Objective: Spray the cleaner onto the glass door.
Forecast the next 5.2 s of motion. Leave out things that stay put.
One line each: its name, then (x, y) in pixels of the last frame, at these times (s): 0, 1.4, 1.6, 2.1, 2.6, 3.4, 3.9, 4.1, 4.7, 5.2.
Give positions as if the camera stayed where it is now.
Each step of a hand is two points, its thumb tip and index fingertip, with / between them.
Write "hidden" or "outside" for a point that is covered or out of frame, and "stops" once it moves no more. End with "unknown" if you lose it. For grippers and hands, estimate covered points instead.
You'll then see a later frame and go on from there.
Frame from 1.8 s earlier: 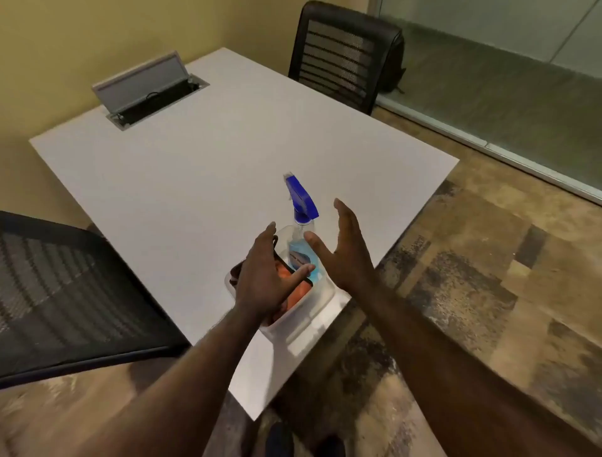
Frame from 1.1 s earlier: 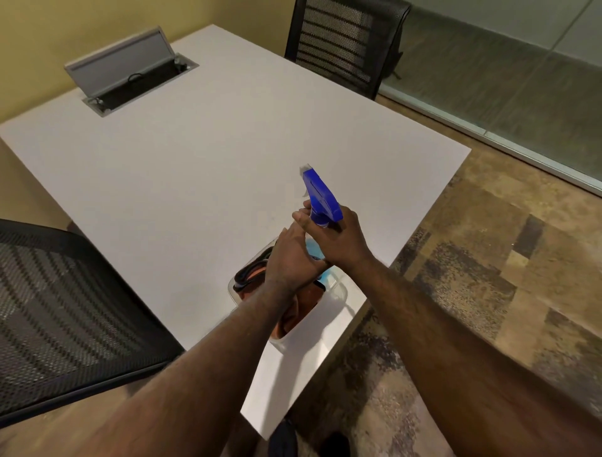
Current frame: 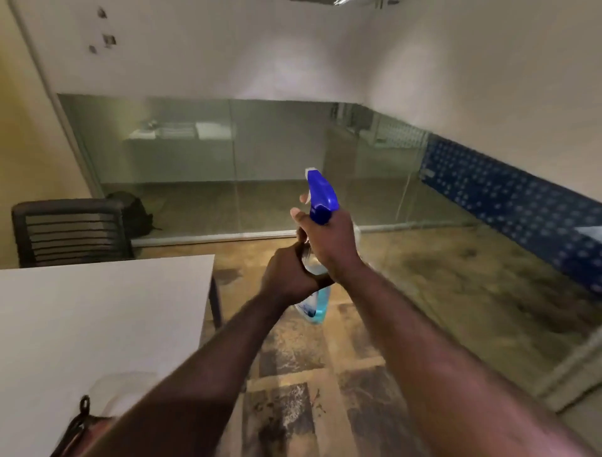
spray bottle with blue trigger head: (318, 254) outside outside hidden hidden hidden hidden hidden hidden hidden
left hand: (338, 275)/(323, 257) outside outside unknown
right hand: (291, 208)/(298, 201) outside outside unknown

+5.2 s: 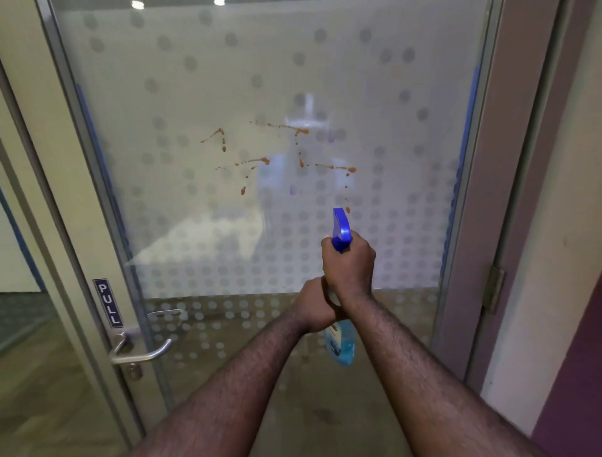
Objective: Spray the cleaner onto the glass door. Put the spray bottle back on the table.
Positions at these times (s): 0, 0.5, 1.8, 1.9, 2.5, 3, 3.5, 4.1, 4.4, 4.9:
spray bottle with blue trigger head: (340, 294) (314, 312) hidden hidden hidden hidden hidden hidden hidden hidden
left hand: (355, 302)/(352, 298) (326, 323)/(324, 318) unknown
right hand: (328, 241)/(331, 251) (295, 267)/(300, 276) unknown

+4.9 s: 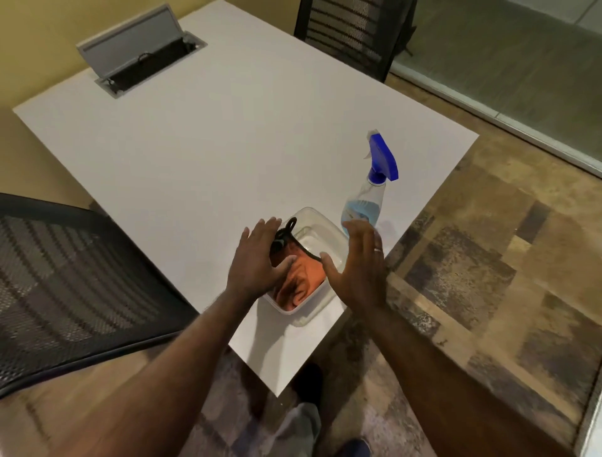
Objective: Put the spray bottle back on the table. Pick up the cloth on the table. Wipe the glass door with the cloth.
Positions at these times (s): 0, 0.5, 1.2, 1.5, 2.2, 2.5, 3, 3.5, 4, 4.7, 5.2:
orange cloth with black trim: (294, 273) (285, 271) (288, 273) (285, 254) (456, 320) outside hidden hidden hidden hidden hidden
left hand: (295, 258)/(277, 221) (271, 262)/(272, 244) (286, 253)/(279, 253) (266, 228)/(270, 227) (418, 290)/(412, 271) outside unknown
right hand: (321, 253)/(343, 225) (273, 282)/(309, 275) (286, 264)/(298, 265) (288, 245)/(301, 244) (543, 427)/(554, 356) unknown

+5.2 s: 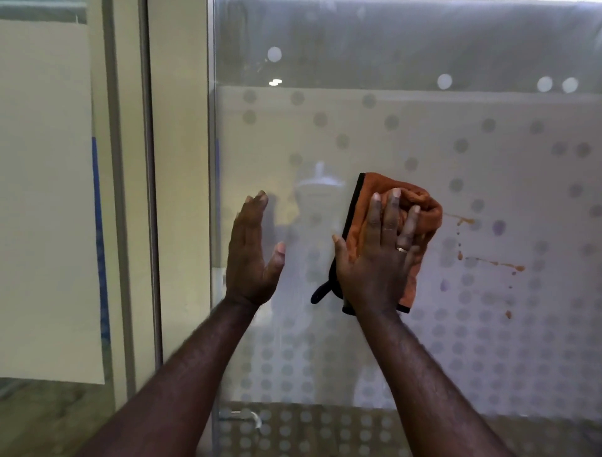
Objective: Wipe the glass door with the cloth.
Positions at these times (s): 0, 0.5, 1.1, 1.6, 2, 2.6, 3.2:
orange cloth with black trim: (386, 241) (386, 247) (370, 249) (350, 267) (343, 245) (373, 268) (395, 226)
left hand: (281, 236)/(263, 199) (285, 240)/(266, 203) (270, 238)/(259, 205) (258, 236)/(255, 205) (251, 235)/(248, 207) (256, 235)/(255, 206) (258, 238)/(258, 207)
right hand: (339, 236)/(381, 198) (346, 243)/(377, 209) (338, 245)/(345, 211) (320, 276)/(318, 240) (321, 250)/(323, 217) (333, 274)/(336, 237) (349, 217)/(361, 183)

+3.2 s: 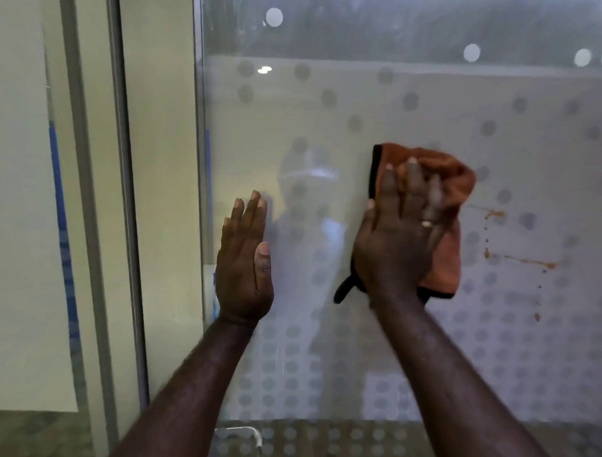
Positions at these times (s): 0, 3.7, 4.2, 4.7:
orange cloth with black trim: (416, 221) hidden (502, 394) (306, 392)

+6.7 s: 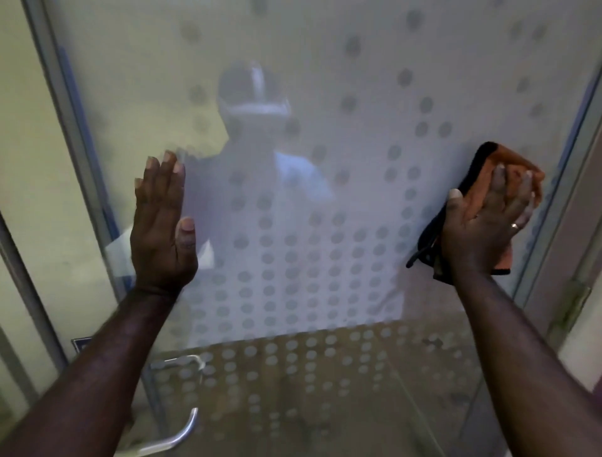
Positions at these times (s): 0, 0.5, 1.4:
orange cloth with black trim: (482, 213) (431, 278) outside
left hand: (184, 207)/(171, 164) (182, 209)/(172, 164) outside/(180, 443)
right hand: (457, 191)/(499, 170) (408, 271)/(433, 238) outside

